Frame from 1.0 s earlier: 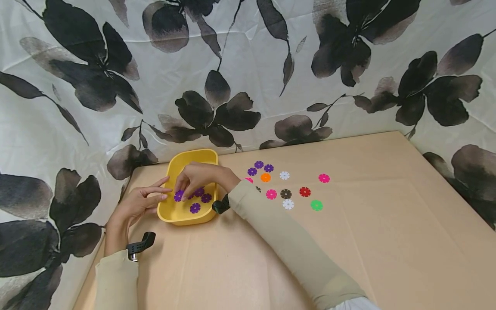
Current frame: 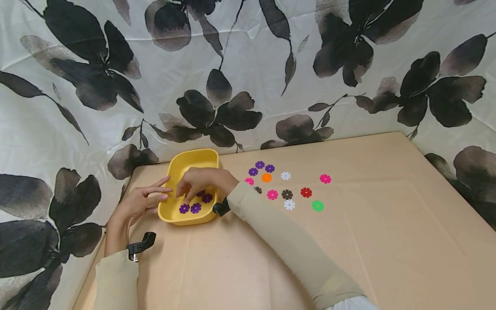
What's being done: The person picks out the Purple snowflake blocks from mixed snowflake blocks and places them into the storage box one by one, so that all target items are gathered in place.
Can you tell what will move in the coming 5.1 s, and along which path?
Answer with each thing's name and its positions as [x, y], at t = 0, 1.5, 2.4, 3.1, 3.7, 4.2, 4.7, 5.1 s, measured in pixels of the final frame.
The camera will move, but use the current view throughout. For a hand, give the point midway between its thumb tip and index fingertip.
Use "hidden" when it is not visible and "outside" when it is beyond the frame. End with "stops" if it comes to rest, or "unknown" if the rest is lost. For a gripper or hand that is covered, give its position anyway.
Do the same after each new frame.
right hand: [179, 201] [269, 168] [270, 173] [270, 173] [270, 174] [271, 173] [268, 172] [264, 174]

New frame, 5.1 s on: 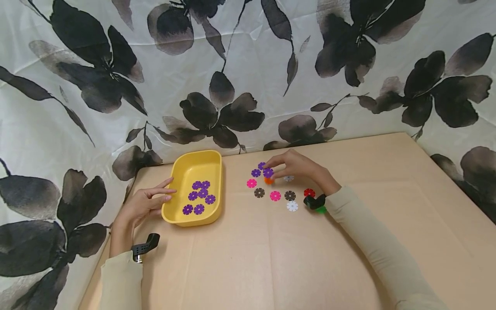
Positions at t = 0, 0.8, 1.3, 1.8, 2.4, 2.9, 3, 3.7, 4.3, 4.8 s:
purple snowflake block: [268, 172] [259, 175] [254, 179] [246, 178] [235, 178] [231, 180] [230, 180] [219, 180] [216, 182] [213, 181]
right hand: [266, 174] [258, 177] [253, 181] [245, 181] [233, 180] [229, 183] [228, 183] [217, 183] [214, 185] [212, 185]

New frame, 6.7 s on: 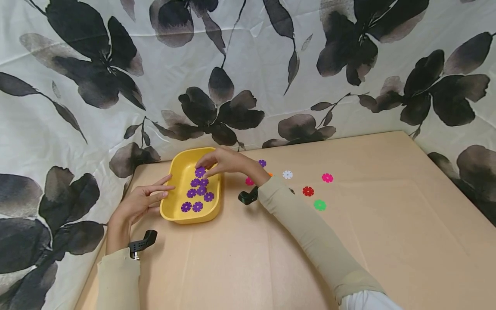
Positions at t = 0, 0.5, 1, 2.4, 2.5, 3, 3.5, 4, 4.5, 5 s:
purple snowflake block: [200, 172] [200, 170] [199, 168] [193, 165] [192, 165] [194, 166] [199, 177] stops
right hand: [198, 174] [198, 172] [197, 170] [189, 167] [189, 167] [189, 169] [190, 168] [220, 162] [257, 163] [261, 165]

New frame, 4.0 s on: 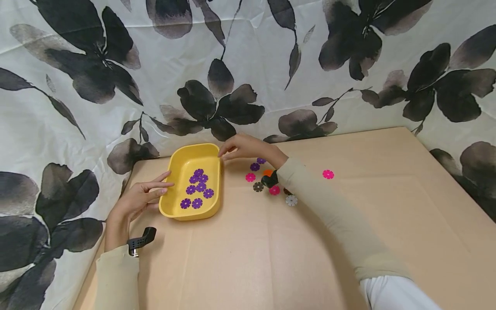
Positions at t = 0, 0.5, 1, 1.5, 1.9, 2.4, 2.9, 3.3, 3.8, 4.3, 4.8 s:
purple snowflake block: [261, 160] [261, 160] [262, 162] [264, 163] [265, 160] [266, 160] [262, 156] [261, 158] [257, 163] [253, 164] [247, 160]
right hand: [219, 159] [257, 161] [261, 162] [263, 165] [263, 162] [263, 162] [262, 159] [260, 160] [257, 165] [252, 166] [246, 162]

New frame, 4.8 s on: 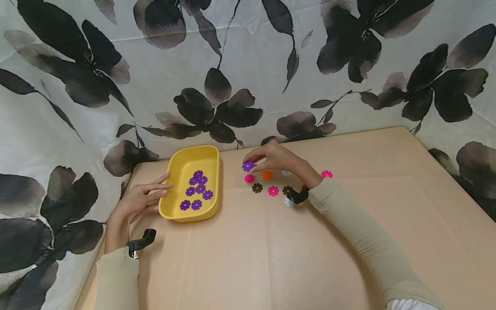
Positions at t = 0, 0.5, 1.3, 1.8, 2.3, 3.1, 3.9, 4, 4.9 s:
purple snowflake block: [247, 166] [245, 173] [236, 179] [234, 175] [226, 176] [216, 180] [205, 178] [202, 176] [200, 169]
right hand: [246, 168] [244, 175] [234, 180] [232, 176] [224, 178] [213, 182] [203, 179] [200, 178] [198, 168]

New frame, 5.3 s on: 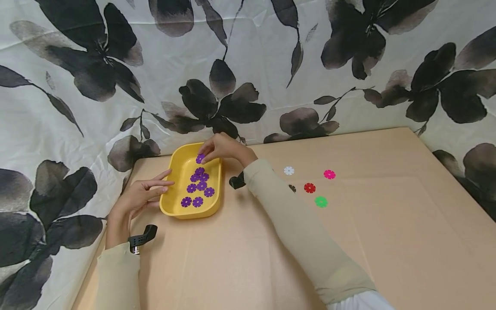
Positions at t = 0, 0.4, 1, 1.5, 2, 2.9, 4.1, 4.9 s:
purple snowflake block: [201, 158] [200, 156] [199, 156] [214, 162] stops
right hand: [198, 159] [197, 156] [194, 156] [197, 154] [235, 157] [255, 166] [254, 164] [256, 159]

